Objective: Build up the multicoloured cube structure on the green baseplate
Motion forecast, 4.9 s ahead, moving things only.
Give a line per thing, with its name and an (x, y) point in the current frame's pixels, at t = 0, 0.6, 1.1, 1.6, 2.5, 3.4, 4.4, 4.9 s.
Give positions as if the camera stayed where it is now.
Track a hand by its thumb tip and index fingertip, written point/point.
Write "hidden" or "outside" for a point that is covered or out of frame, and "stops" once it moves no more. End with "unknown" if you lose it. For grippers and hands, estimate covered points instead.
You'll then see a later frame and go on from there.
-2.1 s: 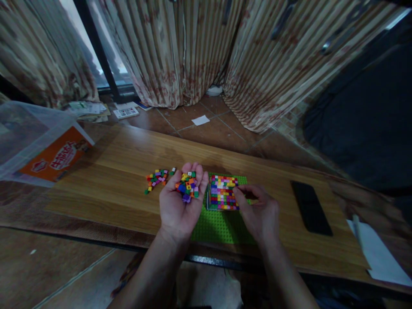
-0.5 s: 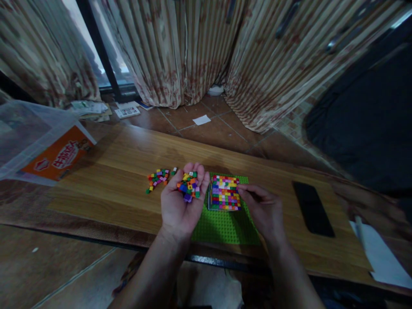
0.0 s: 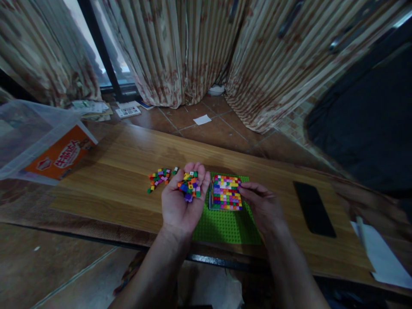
handful of small multicoloured cubes: (189, 186) (193, 186) (203, 189) (198, 188) (192, 190) stops
small green cube: hidden hidden hidden hidden (204, 216) (235, 188) (238, 186) hidden
small pink cube: hidden hidden hidden (213, 195) (193, 207) (190, 205) stops
left hand: (184, 170)/(189, 166) (187, 171)/(192, 167) (197, 172)/(207, 169) (193, 172)/(200, 170) (189, 174)/(194, 172) (184, 171)/(189, 170) stops
right hand: (239, 189)/(242, 186) (241, 188)/(244, 186) (208, 204)/(211, 201) (216, 202)/(213, 200) (209, 219)/(202, 218) (237, 190)/(236, 190) (240, 191)/(234, 190) (247, 191)/(242, 186)

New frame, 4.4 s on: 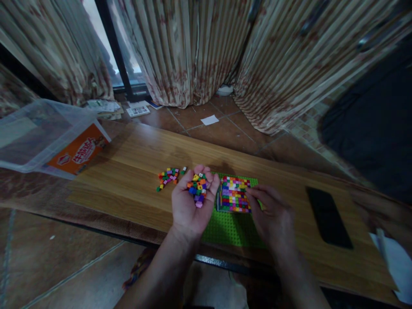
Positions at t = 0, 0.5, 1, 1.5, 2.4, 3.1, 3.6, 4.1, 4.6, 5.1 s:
handful of small multicoloured cubes: (198, 188) (200, 188) (205, 190) (211, 191) (203, 189) (202, 189) (202, 189) (208, 190) (211, 189) (205, 188)
small pink cube: (199, 204) (201, 204) (206, 207) (209, 208) (203, 205) (202, 206) (202, 205) (207, 207) (209, 207) (249, 190)
left hand: (194, 171)/(199, 169) (196, 171)/(201, 169) (200, 172)/(208, 170) (207, 174)/(216, 173) (198, 172)/(205, 170) (197, 171)/(204, 170) (198, 171)/(204, 169) (202, 172)/(212, 170) (206, 173)/(218, 171) (200, 173)/(211, 168)
right hand: (250, 194)/(243, 193) (257, 194)/(252, 189) (227, 208)/(224, 202) (214, 210)/(213, 210) (253, 191)/(252, 189) (245, 190)/(243, 190) (245, 195)/(240, 192) (237, 206)/(233, 200) (211, 211)/(208, 208) (249, 194)/(249, 188)

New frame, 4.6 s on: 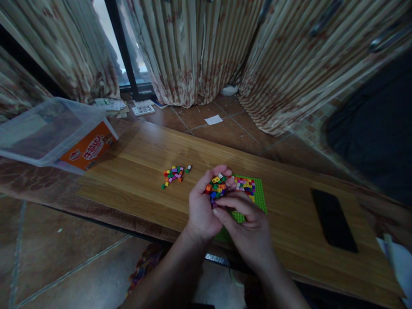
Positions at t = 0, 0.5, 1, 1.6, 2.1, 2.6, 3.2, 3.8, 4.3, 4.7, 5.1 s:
handful of small multicoloured cubes: (217, 187) (211, 186) (208, 186) (207, 186) (209, 186) (210, 187) (215, 186) (210, 186) (207, 185) stops
small pink cube: (214, 205) (254, 189) (250, 186) (244, 185) hidden hidden hidden hidden hidden hidden hidden
small blue cube: hidden (212, 200) (209, 199) (207, 199) (208, 198) (209, 199) (216, 201) (237, 195) (248, 187) (240, 185) hidden
left hand: (212, 171)/(224, 170) (206, 171)/(217, 166) (199, 169)/(214, 166) (198, 169)/(214, 166) (199, 169)/(213, 166) (200, 169)/(215, 166) (205, 171)/(222, 167) (201, 169)/(216, 166) (197, 167)/(211, 165) stops
right hand: (216, 209)/(213, 206) (254, 193)/(254, 187) (253, 193)/(248, 190) (249, 191)/(244, 185) (249, 186)/(248, 181) (245, 186)/(247, 182) (217, 207)/(216, 200) (236, 200)/(238, 193) (252, 191)/(248, 186) (242, 190)/(236, 189) (253, 185)/(250, 180)

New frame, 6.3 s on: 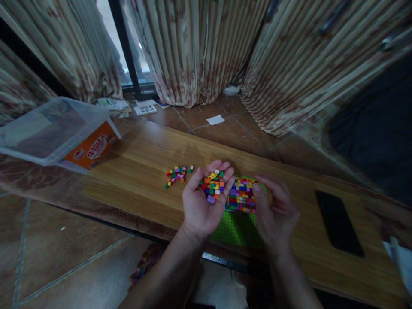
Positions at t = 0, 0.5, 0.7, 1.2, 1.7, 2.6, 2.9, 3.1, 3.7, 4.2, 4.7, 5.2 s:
handful of small multicoloured cubes: (212, 185) (218, 188) (217, 188) (212, 188) (212, 191) (202, 187) (203, 187) (203, 187) (202, 187) (203, 187) (210, 184) (218, 188)
small orange cube: hidden (229, 191) (234, 193) (217, 212) (218, 217) (263, 188) (248, 187) (238, 188) (238, 187) hidden hidden hidden
small white cube: hidden (223, 194) (221, 194) hidden hidden hidden hidden hidden hidden hidden (213, 193) (217, 202)
left hand: (203, 167)/(219, 164) (210, 170)/(228, 167) (208, 170)/(224, 167) (203, 171)/(217, 169) (205, 175)/(219, 175) (198, 170)/(205, 167) (198, 171)/(206, 169) (198, 171)/(206, 169) (198, 171)/(206, 169) (198, 169)/(206, 168) (202, 168)/(218, 165) (215, 175)/(227, 170)
right hand: (254, 187)/(254, 179) (230, 196)/(227, 189) (232, 197)/(233, 194) (219, 214)/(214, 218) (221, 217)/(216, 224) (265, 192)/(258, 184) (249, 193)/(247, 190) (241, 191)/(237, 190) (240, 189)/(237, 190) (241, 192)/(235, 190) (220, 210)/(210, 201) (222, 205)/(213, 201)

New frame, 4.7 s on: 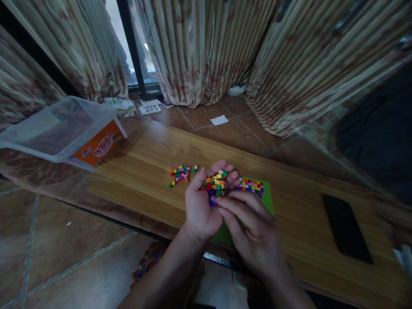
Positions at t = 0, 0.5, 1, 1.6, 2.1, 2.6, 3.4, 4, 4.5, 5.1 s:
handful of small multicoloured cubes: (215, 185) (223, 188) (204, 184) (205, 184) (205, 184) (206, 184) (206, 184) (207, 185) (220, 187) (235, 196)
multicoloured cube structure: (250, 187) (250, 187) (250, 187) (250, 187) (250, 187) (250, 187) (239, 194) (245, 194) (249, 185) (243, 185)
small white cube: (218, 193) (222, 203) (244, 187) (240, 185) hidden hidden hidden hidden hidden hidden
left hand: (207, 168)/(224, 165) (220, 175)/(232, 170) (199, 170)/(206, 165) (201, 170)/(207, 165) (200, 170)/(208, 166) (201, 170)/(210, 165) (202, 170)/(210, 167) (203, 171)/(210, 167) (215, 172)/(228, 167) (231, 180)/(241, 169)
right hand: (225, 210)/(215, 201) (227, 206)/(218, 202) (248, 191)/(244, 188) (243, 189)/(239, 187) (246, 188)/(244, 184) (242, 184)/(242, 180) (242, 182)/(240, 177) (240, 209)/(259, 173) (242, 200)/(261, 167) (255, 199)/(252, 189)

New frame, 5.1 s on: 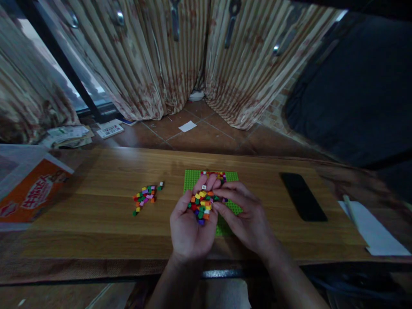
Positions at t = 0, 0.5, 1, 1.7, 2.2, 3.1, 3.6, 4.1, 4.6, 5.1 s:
handful of small multicoloured cubes: (201, 205) (193, 202) (183, 205) (190, 208) (191, 206) (193, 204) stops
left hand: (192, 190)/(201, 176) (183, 189)/(192, 176) (177, 193)/(184, 186) (189, 190)/(196, 185) (190, 190)/(198, 185) (193, 191)/(201, 186) stops
right hand: (216, 204)/(210, 195) (242, 179)/(242, 180) (230, 183)/(227, 181) (205, 185)/(193, 178) (207, 182)/(204, 178) (205, 181)/(206, 181) (204, 182)/(205, 181) (204, 182)/(206, 182) (204, 183)/(205, 183) (210, 185)/(206, 182)

